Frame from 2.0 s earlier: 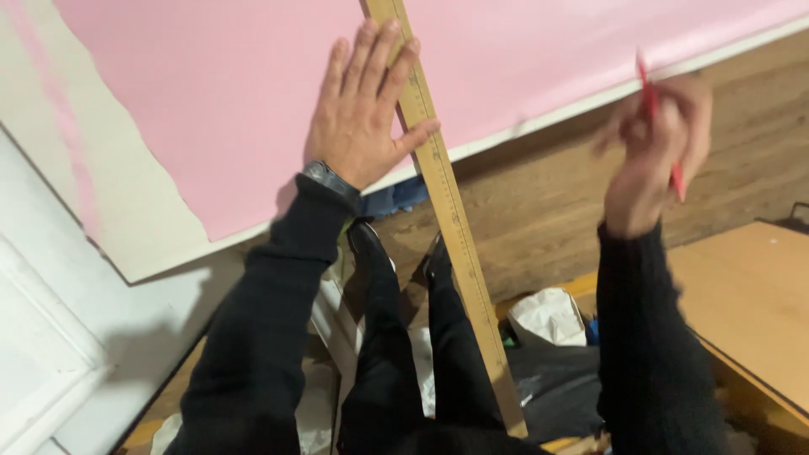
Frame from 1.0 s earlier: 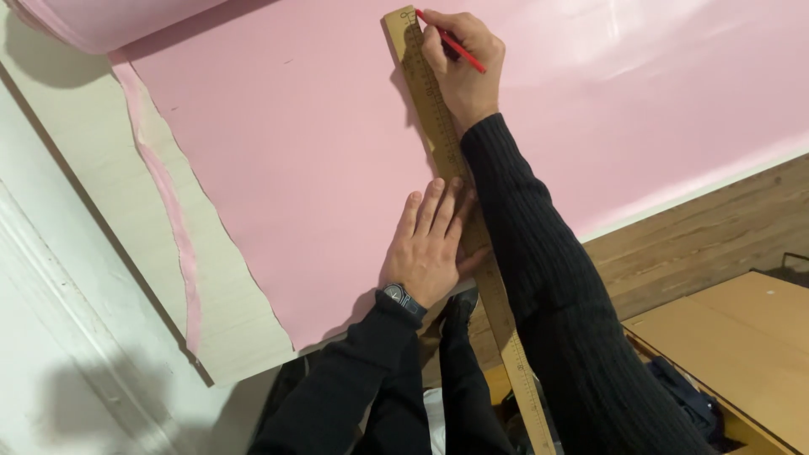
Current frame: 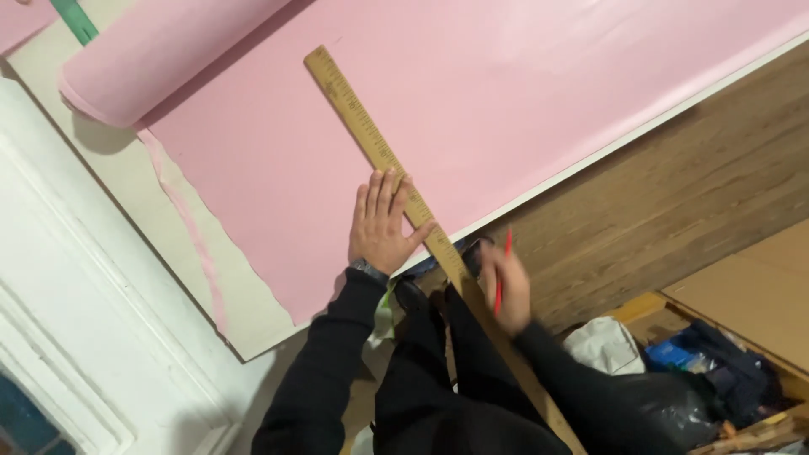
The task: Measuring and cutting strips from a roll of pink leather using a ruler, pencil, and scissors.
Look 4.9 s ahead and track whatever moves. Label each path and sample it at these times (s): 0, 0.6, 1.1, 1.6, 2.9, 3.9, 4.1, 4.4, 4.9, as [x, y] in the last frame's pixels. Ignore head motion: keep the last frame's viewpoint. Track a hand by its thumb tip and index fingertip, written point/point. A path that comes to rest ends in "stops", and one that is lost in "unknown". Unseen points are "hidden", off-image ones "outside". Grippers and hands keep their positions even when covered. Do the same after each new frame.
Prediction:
long wooden ruler: [439, 245] [538, 206] [543, 187] [546, 185] [490, 97] [558, 162] [575, 180] [668, 129] [727, 94]
red pencil: [503, 272] [609, 293] [618, 285] [620, 282] outside [621, 162] [622, 251] [714, 204] [779, 170]
left hand: [433, 227]/[403, 178] [518, 184]/[499, 124] [533, 173]/[521, 103] [531, 171]/[519, 106] [517, 160]/[506, 109] [536, 171]/[524, 111] [562, 166]/[553, 97] [649, 109]/[648, 34] [694, 71]/outside
right hand: [484, 262]/[484, 245] [574, 283]/[599, 281] [582, 274]/[607, 275] [586, 272]/[608, 272] outside [617, 144]/[606, 140] [616, 232]/[614, 243] [706, 183]/[705, 201] [771, 146]/[767, 167]

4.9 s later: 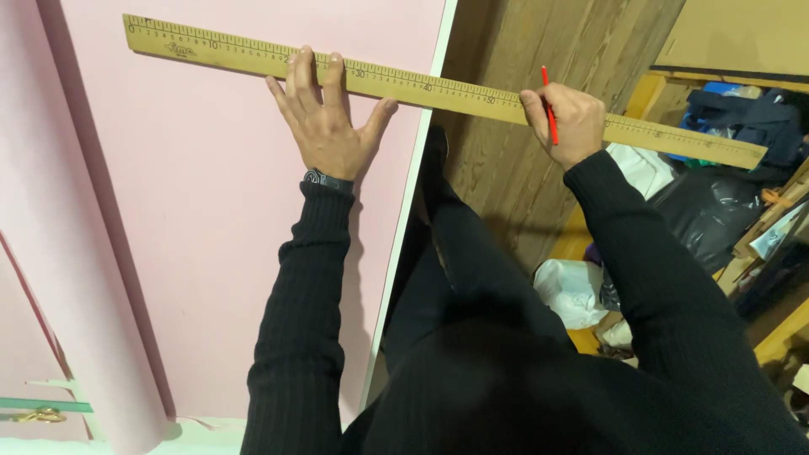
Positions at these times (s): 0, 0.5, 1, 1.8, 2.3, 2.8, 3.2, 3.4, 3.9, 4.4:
long wooden ruler: [440, 94] [441, 92] [437, 90] [278, 77] [293, 72] [287, 70] [419, 90] [432, 79] outside outside
red pencil: [550, 106] [550, 102] [569, 58] [173, 22] [182, 25] outside [531, 77] [580, 83] outside outside
left hand: [395, 102]/[334, 56] [392, 98]/[335, 53] [389, 98]/[326, 51] [360, 114]/[317, 73] [360, 127]/[333, 87] [355, 124]/[333, 82] [393, 108]/[341, 60] [399, 85]/[340, 41] outside outside
right hand: [524, 92]/[541, 106] [524, 89]/[541, 102] [540, 45]/[538, 38] [147, 19]/[152, 18] [152, 16]/[156, 14] outside [498, 69]/[500, 68] [534, 100]/[570, 100] outside outside

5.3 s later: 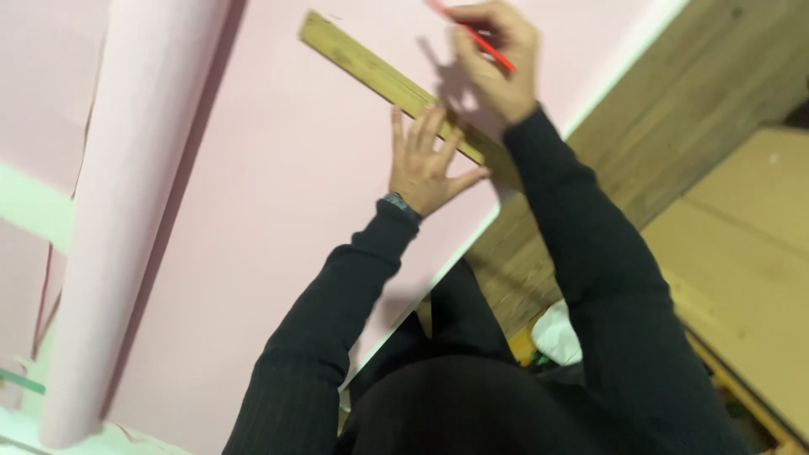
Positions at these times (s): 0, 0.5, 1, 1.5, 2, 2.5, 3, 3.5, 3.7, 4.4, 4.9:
long wooden ruler: [490, 154] [410, 107] [411, 109] [411, 114] [494, 207] [493, 248] [237, 353] [189, 360] [184, 359] [177, 364] [184, 362]
red pencil: [475, 37] [352, 22] [356, 11] [357, 22] [555, 153] [635, 232] [246, 329] [257, 291] [240, 294] [237, 297] [254, 280]
left hand: [487, 171]/[456, 118] [448, 177]/[443, 142] [448, 175]/[443, 143] [445, 179]/[443, 145] [473, 209]/[440, 154] [432, 276]/[393, 242] [231, 384]/[205, 393] [178, 401]/[141, 435] [181, 399]/[143, 435] [158, 419]/[130, 448] [165, 411]/[135, 438]
right hand: [462, 30]/[460, 18] [336, 17]/[336, 12] [341, 10]/[339, 7] [342, 15]/[341, 15] [532, 152]/[530, 135] [577, 252]/[580, 228] [265, 337]/[239, 344] [259, 294]/[237, 292] [245, 297]/[222, 293] [237, 297]/[226, 294] [254, 284]/[242, 278]

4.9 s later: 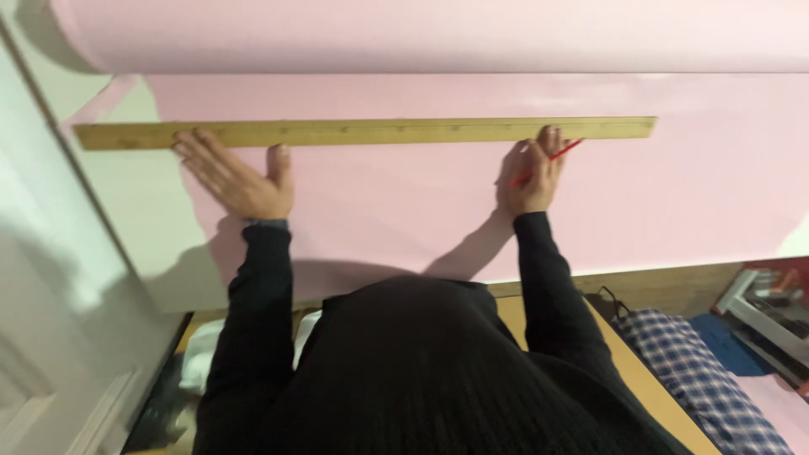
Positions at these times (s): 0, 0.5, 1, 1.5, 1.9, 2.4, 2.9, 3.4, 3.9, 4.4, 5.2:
long wooden ruler: [379, 131] [385, 132] [386, 136] [388, 129] [382, 132] [391, 141] [379, 146] [403, 134] [474, 137] [718, 148] [717, 137]
red pencil: [551, 161] [551, 160] [586, 156] [572, 108] [549, 107] [287, 102] [195, 106] [569, 98] [746, 178] [802, 173] outside
left hand: [278, 145]/[195, 132] [286, 146]/[203, 134] [286, 149]/[199, 139] [303, 146]/[201, 133] [302, 143]/[193, 131] [288, 149]/[190, 137] [295, 141]/[205, 135] [322, 149]/[222, 137] [402, 164]/[333, 154] [626, 163]/[593, 146] [620, 153]/[588, 137]
right hand: [524, 155]/[532, 143] [529, 155]/[537, 141] [585, 152]/[585, 128] [558, 109]/[553, 104] [536, 112]/[534, 113] [288, 116]/[289, 106] [193, 119]/[204, 118] [552, 115]/[554, 107] [737, 179]/[752, 170] [778, 172]/[800, 165] [790, 168]/[806, 156]

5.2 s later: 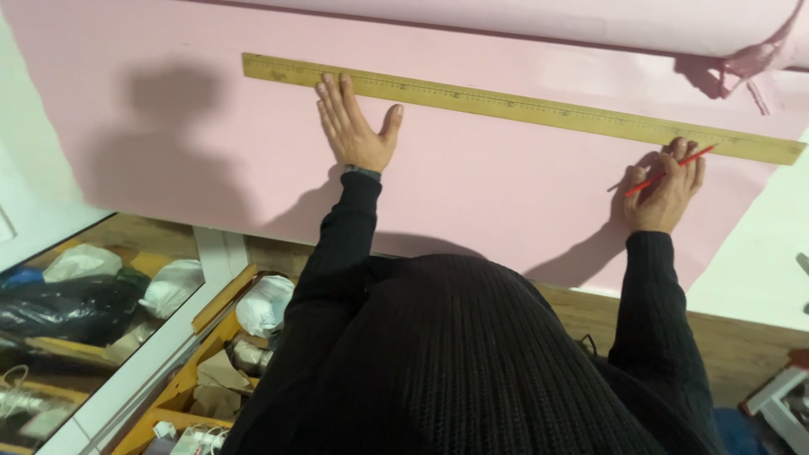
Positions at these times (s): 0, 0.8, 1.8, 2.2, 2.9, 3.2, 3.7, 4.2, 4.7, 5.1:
long wooden ruler: [518, 107] [505, 99] [506, 98] [509, 98] [493, 104] [491, 106] [483, 109] [479, 120] [574, 146] [643, 137]
red pencil: [670, 169] [676, 163] [705, 161] [706, 124] [560, 83] [407, 86] [322, 75] [535, 163] [741, 248] outside
left hand: [398, 106]/[340, 75] [402, 101]/[354, 68] [404, 100]/[355, 68] [406, 99]/[357, 68] [410, 99]/[346, 72] [386, 109]/[347, 79] [394, 105]/[335, 83] [408, 113]/[337, 91] [469, 145]/[433, 115] [530, 131]/[481, 106]
right hand: [643, 170]/[660, 156] [647, 163]/[666, 151] [688, 163]/[695, 139] [715, 114]/[692, 120] [551, 85]/[548, 87] [398, 85]/[402, 83] [313, 77]/[308, 65] [684, 155]/[688, 160] [714, 246]/[741, 230] [787, 207]/outside

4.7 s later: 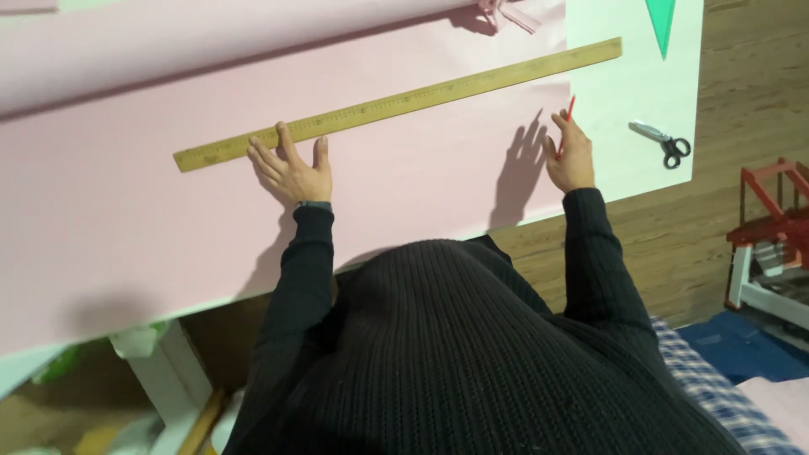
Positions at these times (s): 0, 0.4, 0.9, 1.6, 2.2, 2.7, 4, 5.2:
long wooden ruler: [404, 102] [453, 77] [455, 75] [444, 86] [437, 84] [437, 85] [373, 223] [191, 292]
red pencil: [566, 126] [608, 70] [619, 65] [620, 26] [556, 37] [463, 56] [450, 197] [213, 276]
left hand: [323, 136]/[279, 120] [368, 108]/[315, 99] [362, 106]/[310, 100] [375, 107]/[312, 100] [373, 109]/[311, 101] [378, 109]/[313, 102] [249, 309]/[206, 314] [46, 372]/outside
right hand: [549, 135]/[558, 113] [586, 89]/[601, 58] [593, 83]/[609, 55] [619, 20]/[610, 24] [546, 36]/[541, 38] [460, 60]/[447, 61] [436, 221]/[435, 195] [218, 290]/[204, 285]

